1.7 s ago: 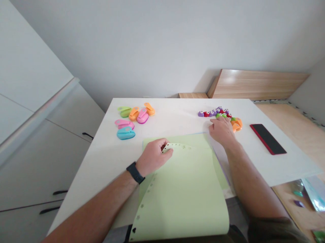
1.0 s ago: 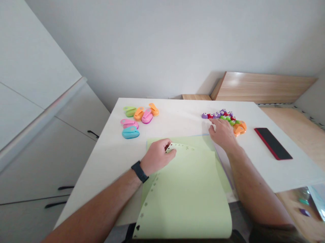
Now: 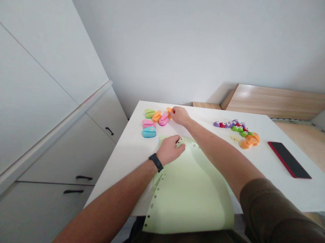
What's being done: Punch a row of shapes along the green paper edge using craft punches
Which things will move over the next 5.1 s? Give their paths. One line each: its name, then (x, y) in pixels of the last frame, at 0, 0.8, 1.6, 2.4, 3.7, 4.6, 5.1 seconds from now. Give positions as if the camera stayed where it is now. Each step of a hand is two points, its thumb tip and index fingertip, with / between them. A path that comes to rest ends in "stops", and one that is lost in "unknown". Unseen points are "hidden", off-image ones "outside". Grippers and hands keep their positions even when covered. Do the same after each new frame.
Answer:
orange lever craft punch: (170, 113) (199, 130) (205, 134) (204, 133) (203, 137) stops
left hand: (184, 144)/(180, 147) (184, 143)/(179, 145) (184, 140)/(179, 142) stops
right hand: (170, 111)/(172, 113) (203, 133)/(204, 132) (205, 135)/(209, 137) (206, 134)/(208, 135) (205, 134)/(203, 133) (212, 139)/(207, 135) (210, 139)/(206, 134)

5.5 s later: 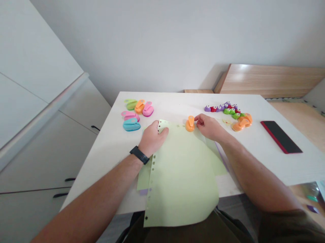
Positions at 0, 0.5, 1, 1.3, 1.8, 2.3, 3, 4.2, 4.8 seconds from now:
right hand: (200, 125)/(195, 121) (199, 126)/(194, 121) (201, 123)/(191, 116) (197, 126)/(189, 119) (196, 125)/(189, 119) (192, 126)/(189, 119) (193, 126)/(189, 119) (196, 121)/(190, 118) (199, 124)/(189, 121)

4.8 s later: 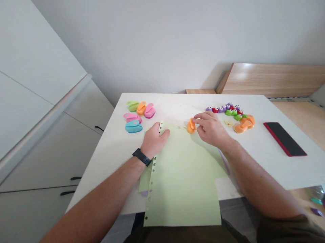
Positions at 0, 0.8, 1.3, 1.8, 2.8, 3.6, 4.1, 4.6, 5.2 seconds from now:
orange lever craft punch: (191, 126) (191, 127) (191, 127) (191, 126) (196, 119) stops
right hand: (201, 126)/(191, 123) (199, 126)/(190, 124) (199, 126)/(191, 125) (195, 125)/(191, 117) (196, 118)/(197, 110) (195, 129)/(194, 129) (193, 129)/(193, 132) (195, 131)/(194, 135) (204, 129)/(202, 131)

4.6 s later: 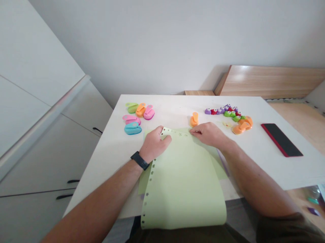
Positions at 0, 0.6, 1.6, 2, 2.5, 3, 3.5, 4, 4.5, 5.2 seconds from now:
orange lever craft punch: (194, 119) (194, 119) (194, 119) (194, 119) (194, 119) (194, 119) (194, 119) (194, 119) (194, 118) (202, 109)
right hand: (195, 132)/(194, 136) (203, 130)/(201, 132) (207, 135)/(195, 135) (210, 132)/(199, 131) (212, 131)/(203, 130) (221, 126)/(217, 124) (223, 125)/(221, 125) (210, 116)/(210, 113) (197, 117)/(200, 118) (204, 108)/(207, 110)

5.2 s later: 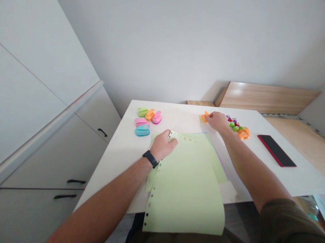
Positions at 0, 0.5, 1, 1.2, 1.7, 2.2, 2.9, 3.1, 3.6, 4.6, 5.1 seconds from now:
orange lever craft punch: (205, 117) (207, 110) (211, 114) stops
pink lever craft punch: (157, 117) (157, 117) (157, 117) (157, 117) (157, 117) (158, 118) (200, 128) (201, 130) (200, 135) stops
right hand: (206, 117)/(209, 119) (208, 109)/(211, 112) (214, 114)/(216, 115) (209, 109)/(215, 105) (161, 113)/(166, 112) (159, 112)/(160, 115) (205, 122)/(205, 126) (206, 124)/(207, 129) (203, 128)/(204, 132) stops

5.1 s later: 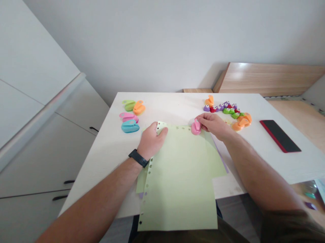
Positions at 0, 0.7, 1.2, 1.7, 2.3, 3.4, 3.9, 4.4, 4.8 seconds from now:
pink lever craft punch: (196, 127) (196, 127) (196, 127) (195, 127) (196, 128) (196, 128) (196, 124) (194, 117) (192, 117)
right hand: (197, 120)/(197, 122) (197, 119)/(197, 121) (198, 118)/(199, 118) (198, 120)/(198, 122) (198, 120)/(200, 124) (198, 121)/(200, 124) (197, 121)/(197, 118) (196, 112)/(197, 111) (194, 111)/(194, 111)

